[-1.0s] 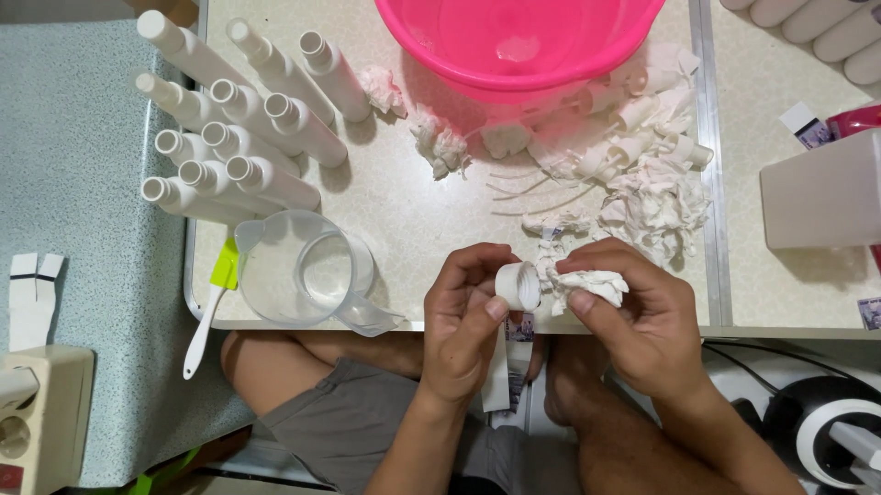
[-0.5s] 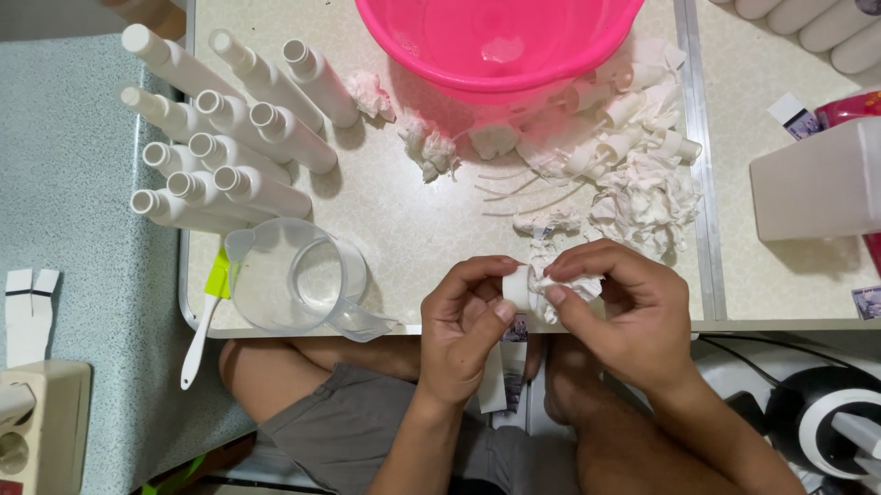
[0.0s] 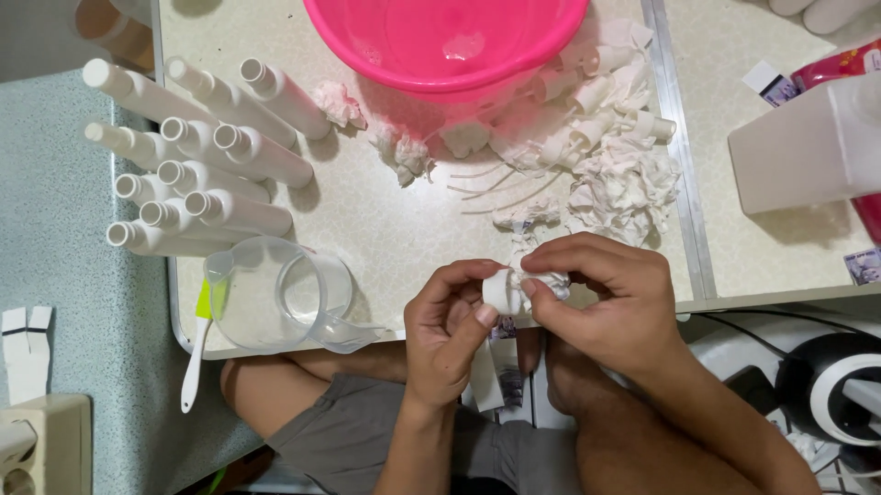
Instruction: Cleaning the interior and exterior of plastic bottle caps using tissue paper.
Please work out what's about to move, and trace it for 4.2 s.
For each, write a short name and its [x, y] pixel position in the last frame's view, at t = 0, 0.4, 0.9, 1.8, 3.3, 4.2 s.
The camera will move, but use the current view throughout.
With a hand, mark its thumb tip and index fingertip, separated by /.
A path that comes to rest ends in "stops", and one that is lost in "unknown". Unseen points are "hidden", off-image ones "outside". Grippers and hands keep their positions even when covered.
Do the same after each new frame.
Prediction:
white plastic bottle cap: [501, 292] [508, 299] [506, 316] [468, 304] [458, 275] [466, 279]
crumpled white tissue: [546, 285] [551, 288] [548, 296] [522, 281] [563, 305] [588, 284]
left hand: [494, 307]/[495, 271] [503, 316]/[501, 283] [499, 333]/[500, 297] [448, 304]/[467, 279] [432, 276]/[458, 244] [441, 283]/[461, 259]
right hand: [524, 280]/[526, 265] [524, 284]/[520, 274] [521, 298]/[513, 293] [532, 292]/[524, 288] [527, 310]/[568, 301] [553, 292]/[570, 278]

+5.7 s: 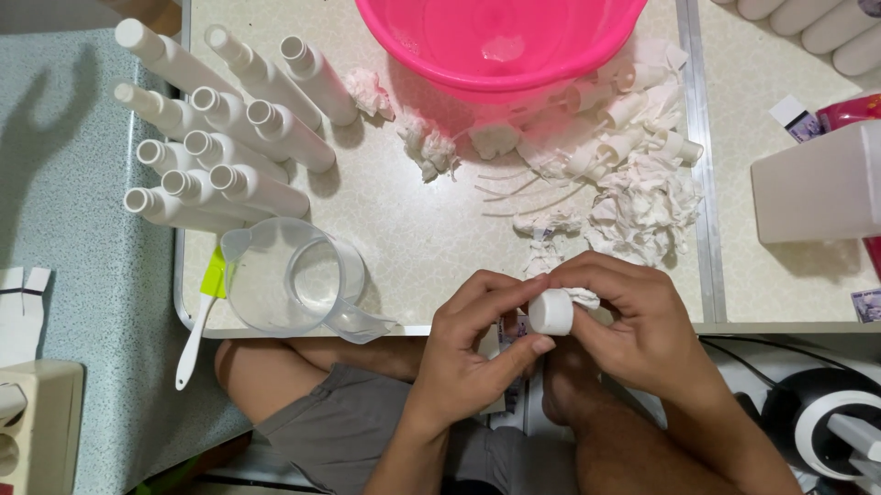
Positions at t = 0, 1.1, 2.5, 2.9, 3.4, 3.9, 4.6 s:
white plastic bottle cap: [551, 312] [579, 298] [556, 307] [552, 307] [558, 316] stops
crumpled white tissue: [584, 297] [618, 292] [591, 296] [592, 306] [594, 322] [599, 322] [605, 329]
left hand: [549, 338]/[544, 280] [500, 310]/[503, 266] [553, 326]/[543, 284] [546, 317]/[546, 285] [552, 312]/[539, 323] [553, 320]/[540, 316] [529, 324]/[531, 316]
right hand: [561, 302]/[543, 287] [574, 288]/[581, 271] [554, 298]/[545, 300] [571, 291]/[556, 273] [568, 307]/[564, 284] [568, 301]/[564, 292] [572, 304]/[570, 296]

